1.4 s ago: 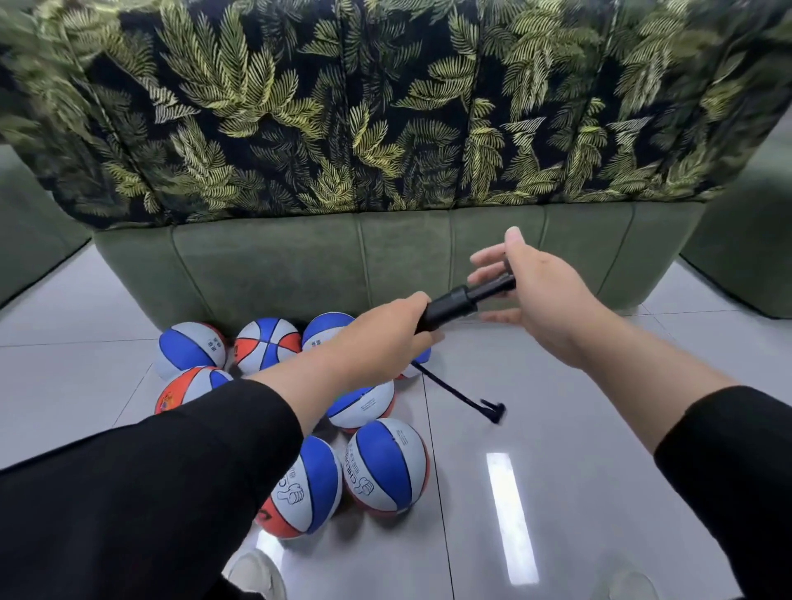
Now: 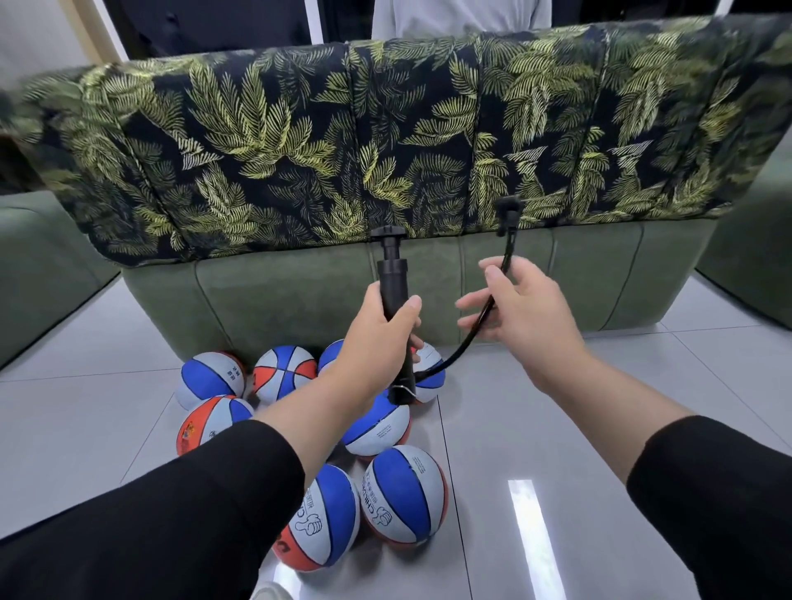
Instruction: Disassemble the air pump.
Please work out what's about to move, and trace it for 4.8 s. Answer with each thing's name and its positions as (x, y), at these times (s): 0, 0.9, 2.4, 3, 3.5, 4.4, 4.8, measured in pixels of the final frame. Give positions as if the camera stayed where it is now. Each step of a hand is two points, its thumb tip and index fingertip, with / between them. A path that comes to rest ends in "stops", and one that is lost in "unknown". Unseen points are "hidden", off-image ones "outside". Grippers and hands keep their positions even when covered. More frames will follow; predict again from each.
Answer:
black hand air pump: (396, 315) (401, 357) (433, 370) (437, 378) (468, 348) (456, 352) (484, 445)
left hand: (413, 296)/(411, 295) (395, 254)/(375, 256) (412, 266)/(458, 304) (430, 265)/(481, 318) (491, 349)/(479, 341) (496, 345)/(475, 344) (499, 427)/(472, 400)
right hand: (495, 268)/(481, 268) (458, 275)/(444, 283) (440, 271)/(434, 269) (445, 278)/(436, 285) (478, 257)/(476, 263) (474, 274)/(469, 290) (479, 405)/(476, 401)

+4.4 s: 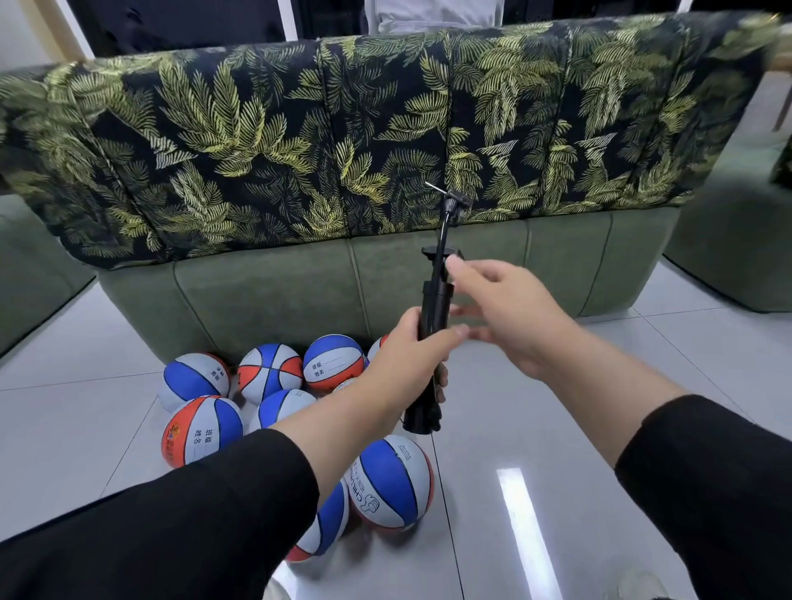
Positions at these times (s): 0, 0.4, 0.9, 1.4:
black hand air pump: (431, 336) (458, 422) (482, 523) (459, 547)
left hand: (468, 328)/(449, 329) (470, 403)/(448, 382) (306, 511)/(292, 495) (355, 533)/(353, 515)
right hand: (445, 261)/(442, 277) (453, 385)/(451, 382) (471, 487)/(468, 475) (452, 520)/(453, 509)

